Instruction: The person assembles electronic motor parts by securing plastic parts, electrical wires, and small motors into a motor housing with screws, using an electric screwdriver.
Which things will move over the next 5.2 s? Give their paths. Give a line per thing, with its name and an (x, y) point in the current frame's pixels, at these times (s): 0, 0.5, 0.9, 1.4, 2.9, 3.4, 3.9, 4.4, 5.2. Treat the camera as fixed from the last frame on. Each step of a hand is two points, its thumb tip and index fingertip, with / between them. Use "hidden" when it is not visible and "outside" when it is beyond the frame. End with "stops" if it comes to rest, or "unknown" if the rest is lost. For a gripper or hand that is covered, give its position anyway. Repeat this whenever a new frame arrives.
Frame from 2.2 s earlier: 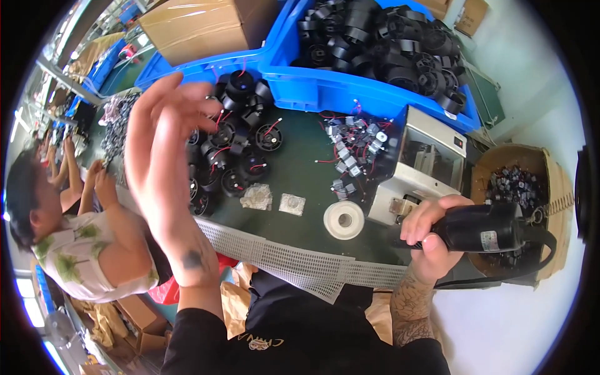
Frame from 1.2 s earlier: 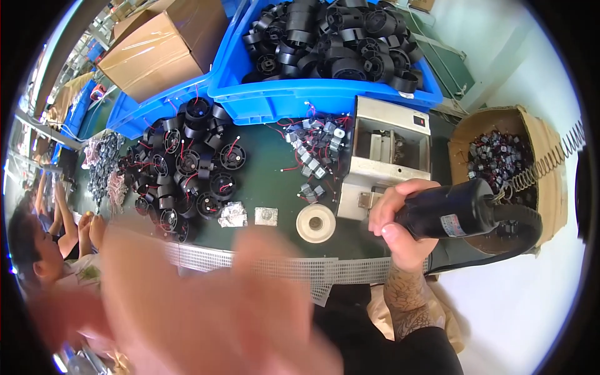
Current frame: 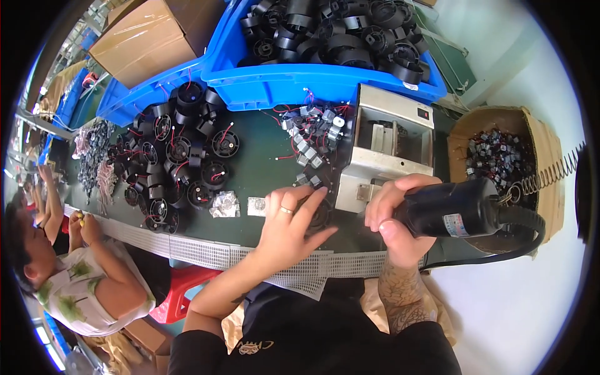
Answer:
black electric screwdriver: (444, 209) (444, 205) (439, 200) (443, 208) (462, 220) (461, 222) (459, 219) (411, 241) (396, 240)
small motor with red wire: hidden (311, 183) (318, 181) (301, 156) (314, 211) stops
left hand: (327, 230)/(321, 188) (275, 190)/(286, 160) (314, 196)/(326, 185) (294, 147)/(297, 144) (319, 215)/(327, 199) (320, 214)/(328, 198) (320, 213)/(329, 198) (322, 215)/(332, 198) (323, 216)/(328, 193)
right hand: (381, 223)/(404, 174) (375, 218)/(402, 173) (375, 213)/(400, 171) (391, 220)/(410, 171) (423, 222)/(443, 174) (419, 219)/(444, 177) (416, 221)/(437, 177) (349, 267)/(381, 174) (353, 262)/(371, 184)

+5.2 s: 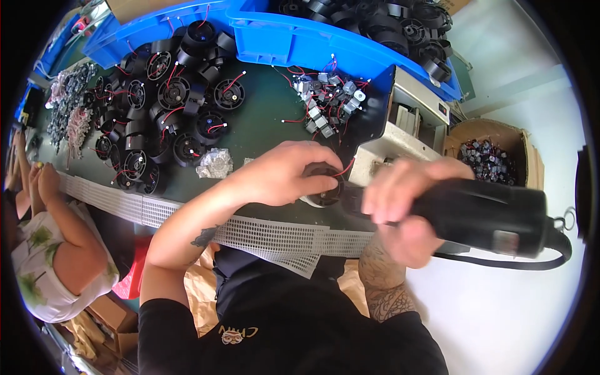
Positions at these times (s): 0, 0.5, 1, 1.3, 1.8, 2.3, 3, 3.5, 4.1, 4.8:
black electric screwdriver: (464, 214) (472, 210) (454, 208) (436, 194) (462, 207) (463, 204) (461, 203) (463, 202) (468, 201) (488, 213)
round black motor housing: (322, 185) (281, 137) hidden hidden hidden hidden hidden hidden hidden hidden
small motor with red wire: (322, 183) (281, 141) hidden hidden hidden hidden hidden hidden hidden hidden
round black motor housing: hidden hidden (414, 36) (414, 40) (406, 60) (331, 185) (330, 185) stops
small motor with red wire: hidden hidden (329, 154) (329, 154) (329, 154) (329, 154) (318, 156) (310, 113) (329, 169) (333, 183)
left hand: (335, 188)/(339, 165) (284, 164)/(294, 103) (250, 1)/outside (388, 46)/(398, 27) (373, 56)/(366, 43) (325, 180)/(321, 163) (308, 162)/(322, 152) (305, 127)/(301, 112) (318, 181)/(326, 156) (334, 198)/(315, 182)
right hand: (414, 234)/(443, 158) (450, 226)/(461, 168) (402, 222)/(419, 171) (379, 204)/(406, 165) (414, 214)/(430, 168) (412, 213)/(429, 166) (411, 207)/(429, 163) (411, 209)/(429, 163) (421, 207)/(435, 163) (444, 198)/(475, 166)

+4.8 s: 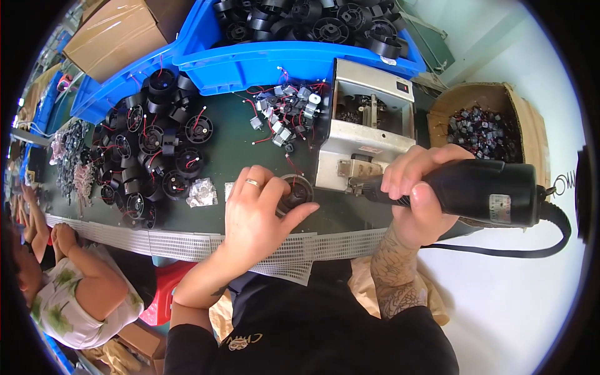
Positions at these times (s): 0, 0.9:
black electric screwdriver: (466, 191) (450, 193)
left hand: (309, 205)/(284, 195) (301, 191)/(287, 183)
right hand: (405, 186)/(439, 141) (393, 225)/(409, 147)

